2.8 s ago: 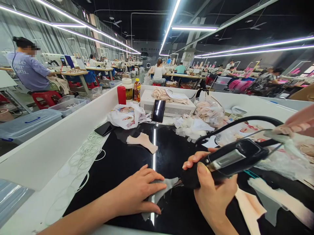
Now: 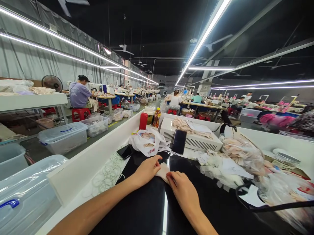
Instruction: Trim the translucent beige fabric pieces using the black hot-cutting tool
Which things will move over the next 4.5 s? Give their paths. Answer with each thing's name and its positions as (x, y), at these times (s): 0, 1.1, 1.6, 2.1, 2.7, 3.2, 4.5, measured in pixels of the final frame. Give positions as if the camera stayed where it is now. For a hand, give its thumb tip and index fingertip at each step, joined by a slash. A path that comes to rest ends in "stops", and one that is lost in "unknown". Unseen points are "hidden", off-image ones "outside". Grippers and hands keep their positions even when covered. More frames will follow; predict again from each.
left hand: (159, 169)/(163, 160) (157, 168)/(160, 161) (168, 200)/(176, 199) outside outside outside outside
right hand: (169, 173)/(167, 179) (173, 208)/(166, 206) unknown

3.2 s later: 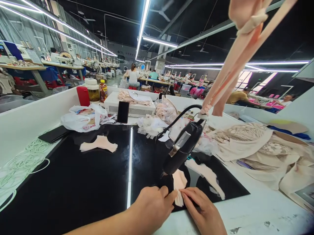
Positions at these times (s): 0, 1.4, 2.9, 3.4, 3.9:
translucent beige fabric piece: hidden (183, 172) (118, 198) (112, 197) (103, 212)
left hand: (172, 206)/(173, 192) (169, 208)/(175, 195) (118, 187)/(115, 189) (107, 186)/(104, 188) (109, 200)/(107, 201)
right hand: (184, 195)/(179, 193) (194, 169)/(191, 170) unknown

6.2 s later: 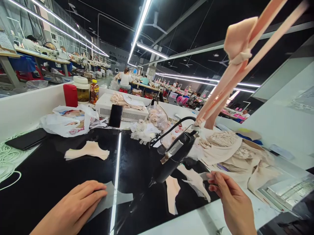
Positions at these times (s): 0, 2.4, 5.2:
translucent beige fabric piece: (199, 183) (105, 224) (108, 210)
left hand: (98, 202)/(107, 194) (101, 194)/(97, 205) (110, 201)/(107, 201)

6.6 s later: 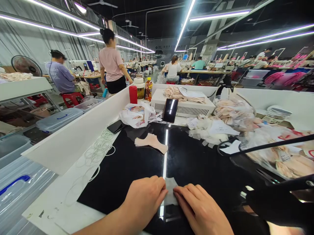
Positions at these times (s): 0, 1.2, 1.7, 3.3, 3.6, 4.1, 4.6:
black hot-cutting tool: (287, 199) (287, 199) (287, 199) hidden (238, 162) (231, 159) (228, 156)
translucent beige fabric piece: (170, 191) (172, 191) (172, 191) (184, 203) stops
translucent beige fabric piece: (170, 194) (173, 193) (173, 194) (185, 203) stops
left hand: (163, 190)/(161, 193) (174, 199)/(176, 193) (176, 200)/(174, 192) (188, 223)/(176, 204) (189, 220)/(176, 204) stops
right hand: (179, 194)/(174, 193) (179, 194)/(174, 194) (182, 194)/(175, 186) unknown

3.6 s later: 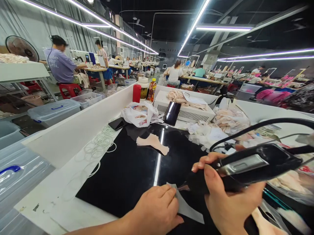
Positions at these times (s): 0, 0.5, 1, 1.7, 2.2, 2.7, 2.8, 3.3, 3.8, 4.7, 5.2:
black hot-cutting tool: (240, 168) (234, 165) (231, 162) (218, 159) (232, 163) (287, 202) (287, 203) (301, 212) (303, 207) (220, 182) (218, 184)
translucent beige fabric piece: (183, 204) (183, 205) (182, 205) (181, 203) (182, 204) (182, 203) (183, 202) (183, 203) (184, 205) (160, 204) (158, 206)
translucent beige fabric piece: (183, 204) (183, 205) (182, 205) (181, 203) (182, 204) (182, 203) (183, 202) (183, 203) (184, 205) (160, 204) (158, 206)
left hand: (186, 221)/(174, 205) (186, 222)/(174, 206) (184, 221)/(173, 204) (184, 217)/(176, 203) (185, 218)/(176, 202) (182, 215)/(175, 203) (182, 213)/(175, 201) (184, 215)/(177, 203) (181, 211)/(180, 205) (151, 212)/(151, 207) (152, 211)/(150, 211)
right hand: (201, 160)/(238, 147) (198, 157)/(231, 146) (199, 156)/(225, 146) (192, 154)/(215, 146) (201, 156)/(226, 149) (243, 187)/(283, 177) (244, 188)/(282, 178) (250, 195)/(292, 182) (245, 196)/(288, 177) (182, 180)/(203, 159) (179, 184)/(198, 164)

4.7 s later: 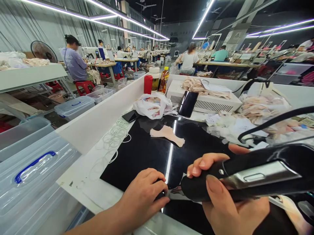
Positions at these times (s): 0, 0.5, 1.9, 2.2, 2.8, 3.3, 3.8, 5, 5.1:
black hot-cutting tool: (250, 175) (249, 178) (246, 188) (249, 190) (288, 178) (271, 169) (260, 168) (264, 196) (261, 193)
translucent beige fabric piece: (176, 192) (174, 193) (169, 196) (168, 197) (188, 194) (190, 194) (190, 195) (177, 195) (177, 195)
translucent beige fabric piece: (176, 192) (174, 193) (169, 196) (168, 197) (188, 194) (190, 194) (190, 195) (177, 195) (177, 195)
left hand: (167, 198)/(167, 194) (168, 197)/(166, 197) (161, 199)/(163, 199) (162, 199)/(165, 197) (173, 195)/(181, 182) (178, 213)/(188, 183) (177, 220)/(188, 181) (177, 222)/(192, 183) (177, 222)/(193, 183)
right hand: (205, 170)/(230, 149) (201, 174)/(224, 154) (205, 180)/(226, 159) (202, 181)/(223, 162) (235, 163)/(272, 149) (219, 158)/(251, 145) (215, 160)/(246, 148) (213, 187)/(236, 164) (211, 183)/(233, 163)

